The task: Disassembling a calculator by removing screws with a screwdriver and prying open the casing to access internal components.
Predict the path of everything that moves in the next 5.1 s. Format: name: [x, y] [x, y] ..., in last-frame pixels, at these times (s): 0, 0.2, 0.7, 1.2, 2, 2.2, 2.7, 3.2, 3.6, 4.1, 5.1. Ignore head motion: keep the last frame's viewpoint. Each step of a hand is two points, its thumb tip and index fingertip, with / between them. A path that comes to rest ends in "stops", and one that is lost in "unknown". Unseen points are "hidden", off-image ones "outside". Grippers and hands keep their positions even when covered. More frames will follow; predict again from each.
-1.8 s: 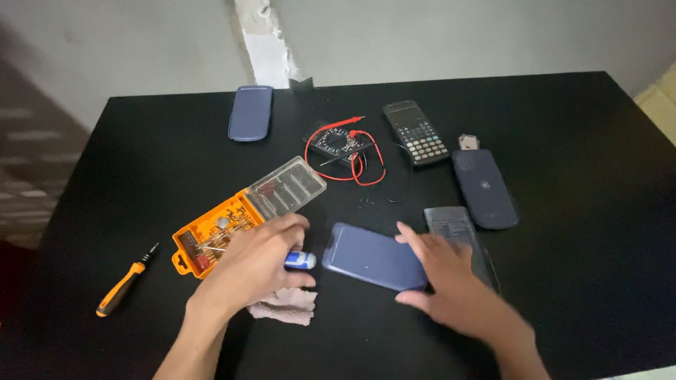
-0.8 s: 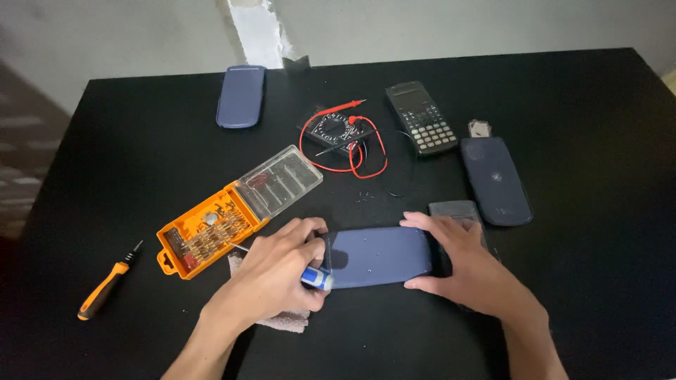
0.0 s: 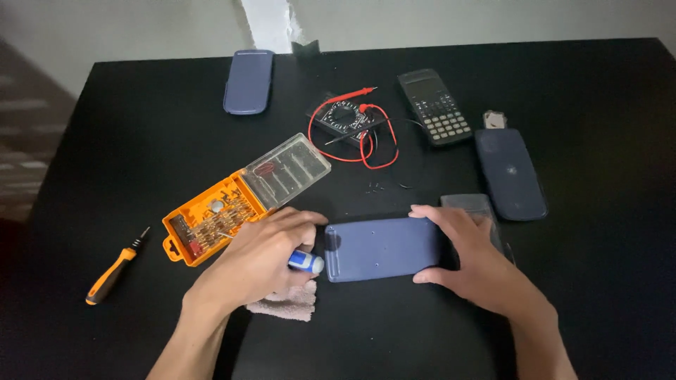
blue-handled screwdriver: [283, 255] [281, 248] [259, 225] [293, 175] [314, 190] [327, 191] [343, 194] [349, 202] [350, 209] [353, 208] [348, 201]
blue calculator with screw holes in its back: [383, 249] [384, 249] [384, 274] stops
left hand: [307, 278]/[305, 253] [305, 263]/[306, 238] [301, 230]/[281, 222] [333, 150]/[298, 171] [359, 179]/[320, 193] [378, 198]/[324, 200] [382, 214]/[363, 183] [320, 173]/[339, 194] [338, 169]/[334, 190] [303, 183]/[343, 197] [326, 171]/[341, 189]
right hand: [418, 277]/[412, 213] [417, 283]/[416, 216] [408, 317]/[407, 260] [369, 272]/[358, 235] [369, 270]/[359, 232] [370, 273]/[361, 230] [343, 214]/[347, 200] [342, 213]/[352, 201] [344, 213]/[352, 204] [346, 216]/[354, 208] [341, 220]/[350, 192]

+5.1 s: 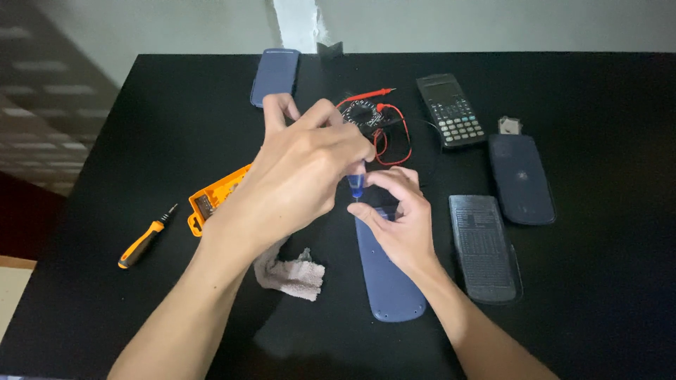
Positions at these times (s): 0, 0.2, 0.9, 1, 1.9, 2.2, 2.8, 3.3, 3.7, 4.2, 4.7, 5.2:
blue-handled screwdriver: [356, 184] [356, 187] [356, 186] [356, 185] [357, 188] [361, 187] [363, 186] [369, 188] [370, 184] [363, 179] stops
left hand: [338, 156]/[350, 172] [338, 155]/[343, 165] [353, 172]/[370, 161] [353, 167]/[349, 186] [357, 167]/[359, 173] [384, 175]/[346, 172] [366, 169]/[352, 177] [375, 173]/[380, 148] [376, 165]/[356, 166] [350, 171]/[375, 162] [380, 166]/[337, 171] [343, 164]/[360, 162]
right hand: [349, 206]/[360, 180] [348, 205]/[362, 177] [348, 206]/[358, 202] [346, 207]/[360, 206] [349, 206]/[357, 210] [353, 206]/[358, 201] [353, 206]/[361, 209] stops

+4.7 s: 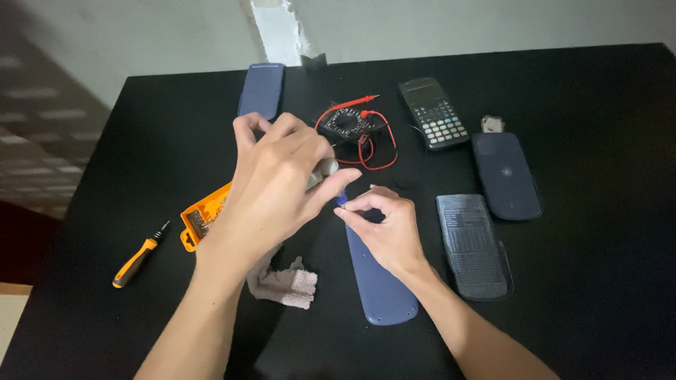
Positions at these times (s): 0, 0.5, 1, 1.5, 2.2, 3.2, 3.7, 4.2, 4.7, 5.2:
left hand: [356, 172]/[315, 180] [320, 173]/[336, 170] [369, 176]/[319, 178] [343, 165]/[333, 167] [323, 174]/[343, 170] [347, 181]/[332, 175] [355, 186]/[338, 166] [365, 190]/[320, 184] [323, 185]/[342, 179] [361, 181]/[315, 186]

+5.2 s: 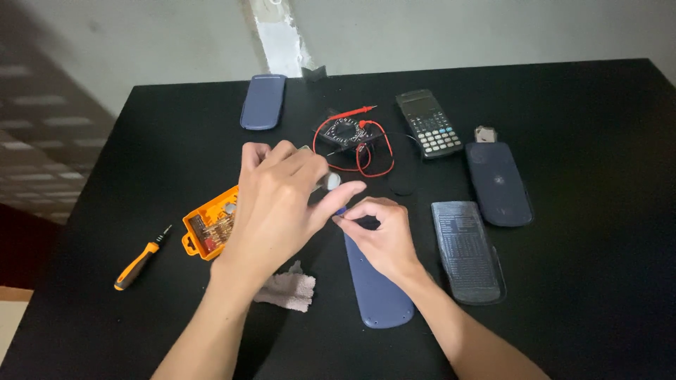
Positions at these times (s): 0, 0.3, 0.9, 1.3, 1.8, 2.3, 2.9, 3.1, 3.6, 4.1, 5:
left hand: [359, 185]/[315, 190] [332, 189]/[339, 189] [351, 172]/[305, 188] [331, 178]/[327, 185] [361, 194]/[315, 188] [358, 184]/[322, 185] [331, 181]/[339, 187] [351, 182]/[331, 183] [334, 192]/[357, 175] [367, 194]/[316, 188] [360, 189]/[322, 182]

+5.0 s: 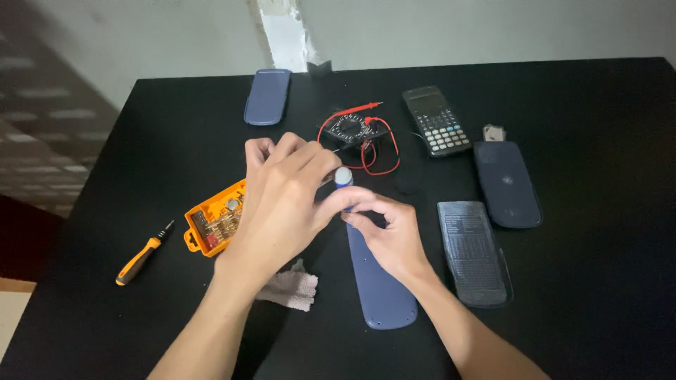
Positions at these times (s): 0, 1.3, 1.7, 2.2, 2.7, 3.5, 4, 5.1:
left hand: [368, 190]/[328, 182] [368, 176]/[327, 184] [345, 194]/[353, 181] [379, 201]/[333, 179] [358, 188]/[335, 179] [364, 191]/[337, 177] [353, 194]/[353, 169] [366, 194]/[328, 182]

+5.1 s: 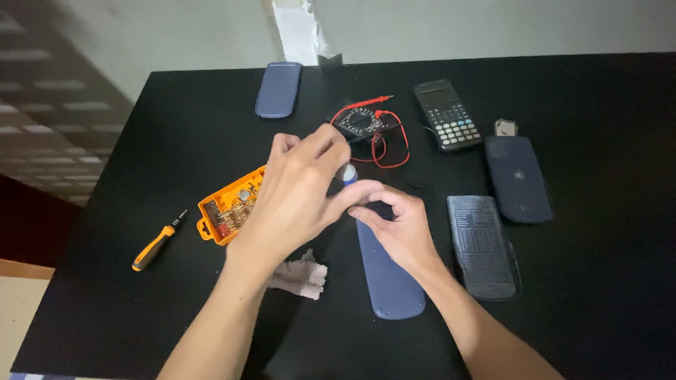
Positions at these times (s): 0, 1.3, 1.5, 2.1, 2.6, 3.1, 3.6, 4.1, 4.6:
blue-handled screwdriver: [352, 188] [363, 183] [364, 182] [367, 182] [366, 166] [295, 146] [314, 161] [288, 153] [260, 150]
tiny dark screw: hidden hidden hidden hidden hidden [364, 171] [377, 186] [374, 188] hidden
left hand: [379, 183]/[341, 171] [378, 183]/[362, 183] [378, 184]/[363, 181] [385, 184]/[370, 175] [384, 167]/[363, 168] [257, 118]/[267, 130] [280, 135]/[287, 145] [256, 127]/[264, 139] [215, 124]/[230, 136]
right hand: [351, 210]/[357, 209] [361, 202]/[357, 203] [362, 203]/[357, 199] [362, 200]/[360, 202] [366, 196]/[364, 192] [375, 185]/[385, 167] [368, 190]/[379, 180] [377, 192]/[379, 189] [427, 152]/[430, 141]

